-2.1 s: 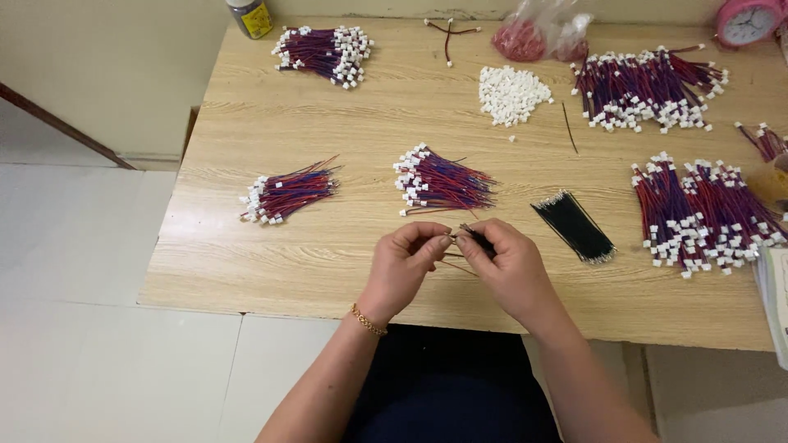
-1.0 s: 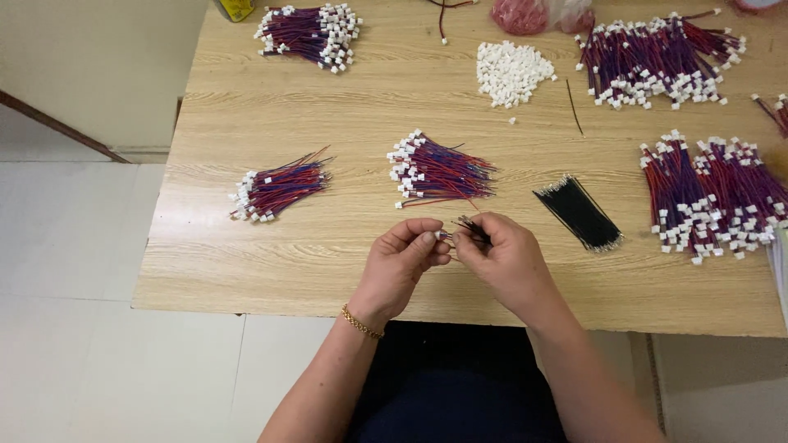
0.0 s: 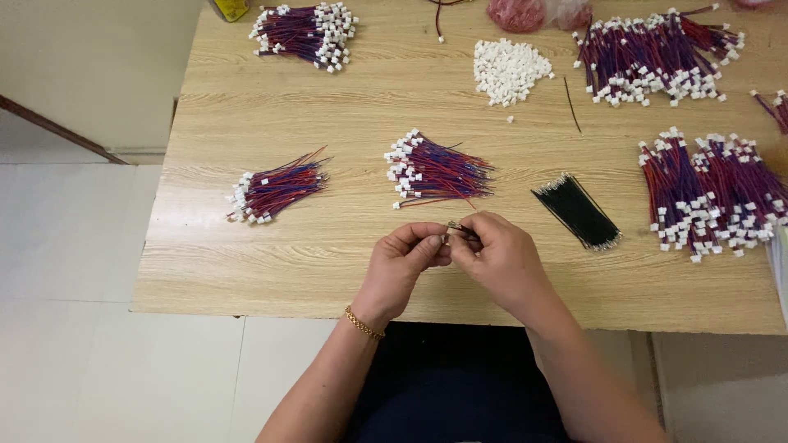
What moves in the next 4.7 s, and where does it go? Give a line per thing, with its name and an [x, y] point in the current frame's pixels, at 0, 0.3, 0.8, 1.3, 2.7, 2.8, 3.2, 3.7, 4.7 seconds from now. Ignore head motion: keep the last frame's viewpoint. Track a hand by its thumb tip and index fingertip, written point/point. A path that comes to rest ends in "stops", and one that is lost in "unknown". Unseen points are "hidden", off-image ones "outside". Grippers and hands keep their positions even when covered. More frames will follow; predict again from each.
bunch of black wires: [468, 233] [461, 228] [480, 210] [469, 224] [471, 234] stops
red-blue wire with white connector: [462, 240] [455, 238] [445, 239] [445, 239] hidden hidden hidden hidden hidden
red-blue wire with white connector: [432, 202] [432, 202] [435, 202] [451, 223] [458, 236] stops
left hand: [438, 240]/[444, 231] [429, 238]/[434, 230] [404, 212]/[399, 203] [425, 227]/[426, 216] [430, 235]/[435, 227] stops
right hand: [453, 239]/[458, 237] [454, 231]/[454, 232] [478, 207]/[471, 213] [455, 228]/[451, 228] [457, 232]/[458, 232] [458, 233]/[459, 234] [459, 231]/[459, 235] [454, 239]/[458, 242] [453, 237]/[459, 241]

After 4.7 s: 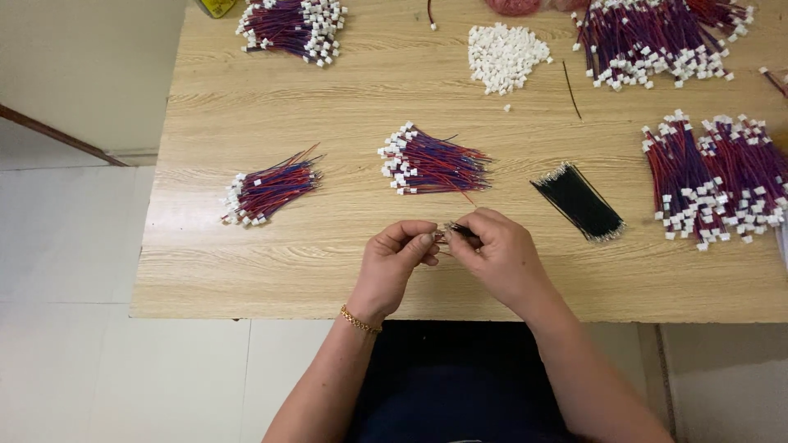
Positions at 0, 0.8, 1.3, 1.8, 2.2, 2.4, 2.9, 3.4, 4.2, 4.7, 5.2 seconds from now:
bunch of black wires: [464, 231] [467, 239] [473, 239] [492, 197] [491, 196] [483, 204] [472, 220] [465, 228] [466, 230] [466, 231] [490, 195]
red-blue wire with white connector: hidden hidden hidden [435, 191] [439, 192] [437, 193] [443, 222] [451, 232] [454, 234] [459, 235] [452, 227]
left hand: [428, 237]/[433, 229] [435, 241]/[439, 233] [441, 244]/[445, 236] [419, 228]/[420, 221] [405, 195]/[403, 188] [402, 200]/[402, 196] [418, 226]/[415, 214] [424, 233]/[428, 223] [427, 234]/[431, 225] [435, 236]/[440, 227] [420, 217]/[417, 209]
right hand: [449, 235]/[455, 238] [452, 240]/[459, 245] [457, 242]/[461, 246] [481, 200]/[477, 209] [486, 194]/[484, 201] [469, 202]/[464, 200] [449, 225]/[454, 220] [447, 232]/[450, 228] [448, 235]/[451, 230] [450, 237]/[455, 235] [480, 194]/[473, 206]

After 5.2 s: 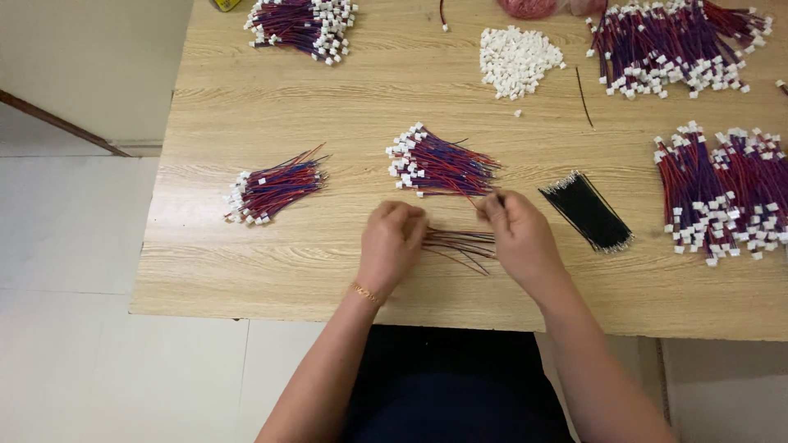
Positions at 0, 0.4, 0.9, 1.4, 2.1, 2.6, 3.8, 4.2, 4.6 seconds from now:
bunch of black wires: [497, 202] [481, 210] [475, 226] [479, 228] [473, 239] [469, 236] [473, 237] [467, 237] [513, 199]
red-blue wire with white connector: [453, 194] [452, 193] [463, 233] [467, 235] [468, 236] [463, 238] [468, 243] [464, 243] [457, 233]
left hand: [425, 220]/[422, 212] [424, 196]/[422, 190] [440, 229]/[437, 219] [443, 235]/[443, 230] [432, 229]/[442, 225] [435, 229]/[443, 226] [442, 236]/[448, 233] [442, 236]/[447, 232] [412, 209]/[410, 202]
right hand: [487, 200]/[479, 211] [473, 209]/[468, 212] [459, 232]/[456, 226] [461, 231]/[457, 230] [453, 237]/[458, 236] [454, 237]/[459, 236] [457, 243]/[462, 241] [453, 241]/[458, 243] [501, 202]/[489, 209]

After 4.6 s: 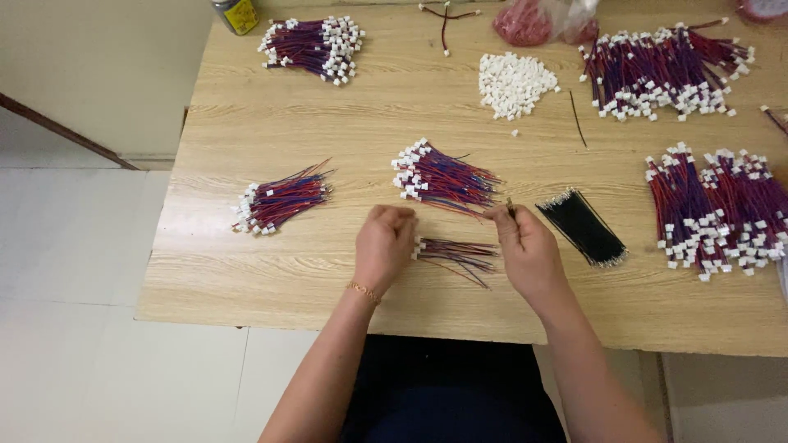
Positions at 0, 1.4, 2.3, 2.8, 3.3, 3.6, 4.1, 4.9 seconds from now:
bunch of black wires: [511, 212] [471, 239] [474, 244] [471, 244] [463, 236] [501, 207] [482, 226] [471, 237]
red-blue wire with white connector: hidden hidden hidden hidden hidden hidden [452, 202] [466, 233]
left hand: [414, 221]/[412, 215] [443, 241]/[445, 238] [435, 240]/[439, 234] [438, 245]/[442, 237] [435, 243]/[437, 235] [422, 217]/[419, 209] [426, 202]/[423, 194] [441, 236]/[440, 226]
right hand: [499, 214]/[488, 221] [456, 243]/[455, 242] [457, 247]/[459, 243] [455, 248]/[460, 248] [456, 238]/[456, 242] [491, 206]/[486, 214] [471, 229]/[467, 231] [458, 241]/[457, 238]

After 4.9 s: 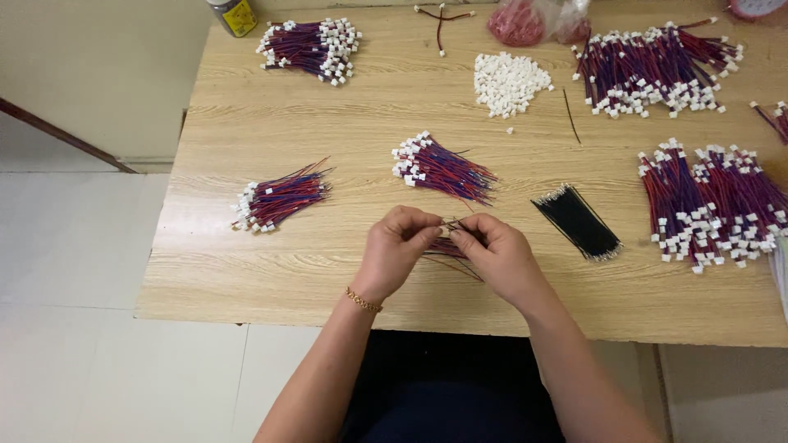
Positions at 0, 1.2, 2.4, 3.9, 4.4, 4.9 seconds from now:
bunch of black wires: [467, 230] [474, 232] [469, 233] [499, 208] [475, 216] [470, 218]
left hand: [437, 230]/[437, 221] [437, 235]/[440, 220] [437, 237]/[440, 223] [420, 225]/[420, 215] [415, 189]/[417, 179] [410, 192]/[410, 186]
right hand: [454, 234]/[453, 232] [457, 235]/[463, 231] [455, 239]/[461, 236] [488, 204]/[478, 208] [468, 216]/[464, 224] [447, 218]/[448, 216]

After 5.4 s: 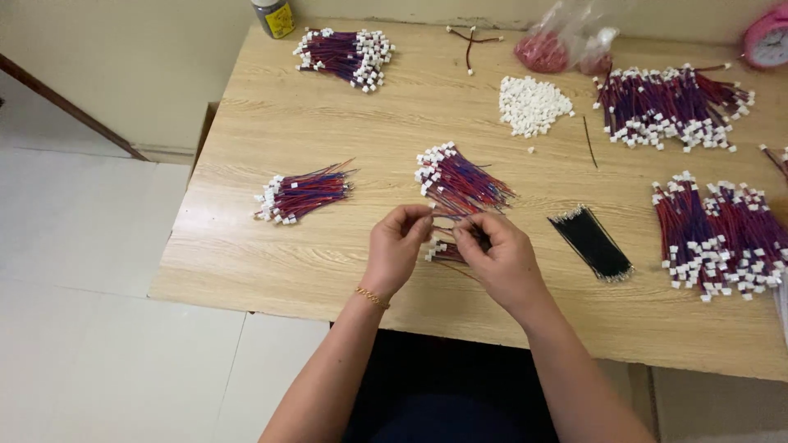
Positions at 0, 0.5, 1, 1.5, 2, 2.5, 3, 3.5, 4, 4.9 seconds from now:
bunch of black wires: [480, 237] [476, 197] [527, 234] [477, 237] [481, 239] [478, 242] [478, 240] [493, 218] [497, 229] [492, 234]
red-blue wire with white connector: [453, 219] [438, 186] [472, 216] [466, 234] [470, 236] [474, 237] [464, 231] stops
red-blue wire with white connector: hidden hidden hidden hidden hidden hidden hidden [465, 195] [471, 201] [451, 212]
left hand: [429, 219]/[431, 210] [403, 183]/[404, 175] [433, 221]/[437, 214] [435, 224]/[446, 227] [441, 226]/[451, 228] [444, 228]/[452, 229] [449, 238]/[454, 240] [430, 198]/[426, 188] [431, 201]/[431, 193] [412, 211]/[419, 204]
right hand: [459, 233]/[458, 230] [462, 203]/[463, 206] [502, 223]/[505, 218] [458, 234]/[463, 234] [465, 238]/[468, 237] [464, 240]/[469, 242] [460, 241]/[466, 243] [481, 218]/[474, 220] [486, 223]/[482, 221] [483, 233]/[480, 232]

